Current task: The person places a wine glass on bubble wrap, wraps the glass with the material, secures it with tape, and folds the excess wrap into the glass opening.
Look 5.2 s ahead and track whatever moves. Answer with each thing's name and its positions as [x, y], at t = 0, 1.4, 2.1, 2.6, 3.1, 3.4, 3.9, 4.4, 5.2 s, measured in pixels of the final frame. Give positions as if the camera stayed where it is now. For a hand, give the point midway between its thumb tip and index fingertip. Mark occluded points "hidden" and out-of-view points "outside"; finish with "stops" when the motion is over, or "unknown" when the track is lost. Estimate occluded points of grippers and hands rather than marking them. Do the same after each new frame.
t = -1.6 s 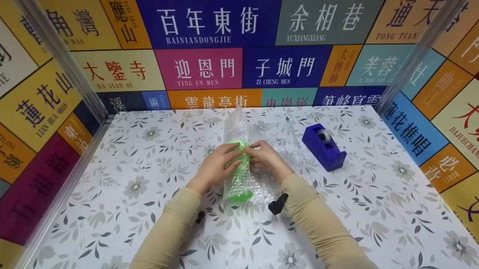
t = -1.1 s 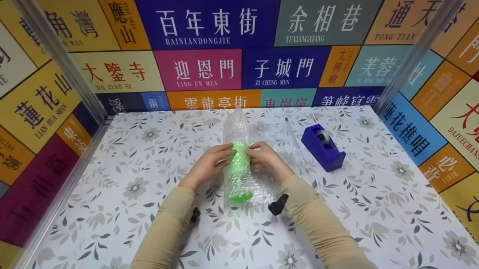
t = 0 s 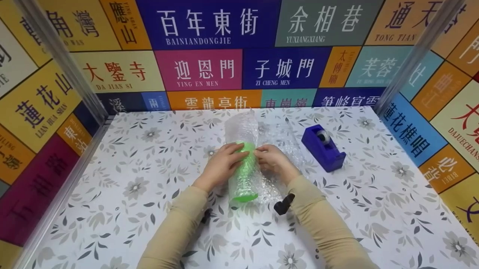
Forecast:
green plastic wine glass: [245, 171] [248, 170] [251, 171] [254, 170] [255, 171] [256, 171] [257, 171] [258, 170] [254, 173]
clear bubble wrap sheet: [251, 160] [255, 161] [257, 161] [259, 161] [259, 161] [260, 162] [261, 162] [262, 161] [257, 162]
left hand: [250, 153] [250, 151] [253, 153] [258, 153] [261, 155] [262, 156] [259, 152] [249, 145] [246, 150]
right hand: [258, 149] [267, 145] [271, 143] [272, 145] [266, 148] [262, 150] stops

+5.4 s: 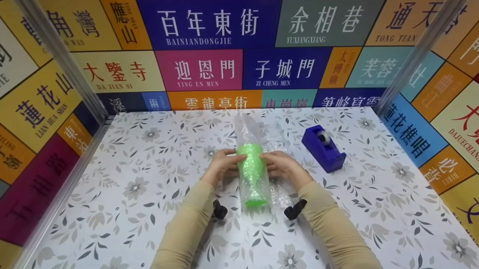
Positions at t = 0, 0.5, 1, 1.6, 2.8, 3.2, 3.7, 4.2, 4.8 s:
right hand: [264, 154] [266, 155] [270, 150] [269, 150] [268, 154] [268, 154] [268, 155] [278, 149] [294, 149]

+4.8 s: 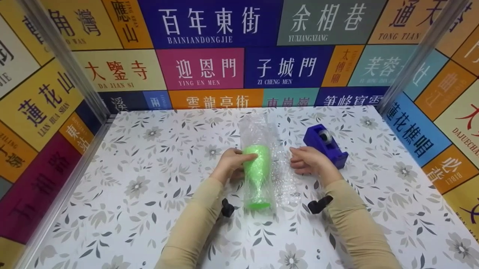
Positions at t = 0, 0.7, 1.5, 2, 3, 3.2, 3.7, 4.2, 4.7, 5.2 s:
green plastic wine glass: [257, 176] [258, 175] [258, 176] [258, 176] [254, 176] [251, 176] stops
clear bubble wrap sheet: [265, 163] [265, 163] [264, 162] [261, 162] [256, 163] [254, 162] stops
left hand: [254, 152] [255, 152] [254, 152] [254, 152] [249, 153] [245, 152] [241, 151] [250, 150] [256, 158] [259, 168]
right hand: [295, 148] [290, 155] [282, 149] [276, 148] [267, 149] [263, 149] [255, 148] stops

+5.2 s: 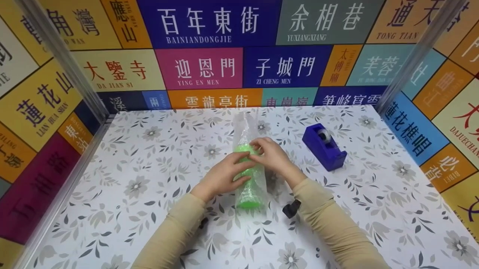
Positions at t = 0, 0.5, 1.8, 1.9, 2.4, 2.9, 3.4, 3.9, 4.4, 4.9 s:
right hand: [254, 147] [254, 147] [299, 145] [306, 144] [335, 134] [348, 133] [348, 140] [346, 143] stops

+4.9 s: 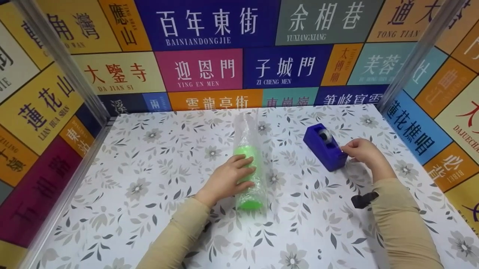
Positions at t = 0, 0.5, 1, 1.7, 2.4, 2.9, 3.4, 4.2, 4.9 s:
piece of clear tape: hidden [340, 147] [343, 151] [344, 155] [343, 158] [343, 158] [344, 158] [345, 158] [346, 163]
right hand: [346, 146] [347, 147] [351, 150] [347, 154] [349, 157] [349, 159] [350, 159] [352, 158] [352, 163]

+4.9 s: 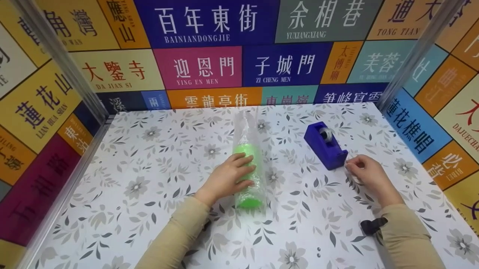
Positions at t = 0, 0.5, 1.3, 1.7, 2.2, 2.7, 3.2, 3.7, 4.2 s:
piece of clear tape: [346, 161] [335, 159] [288, 149] [273, 145] [259, 144] [251, 146] stops
right hand: [352, 161] [340, 157] [294, 146] [280, 142] [266, 141] [257, 141] stops

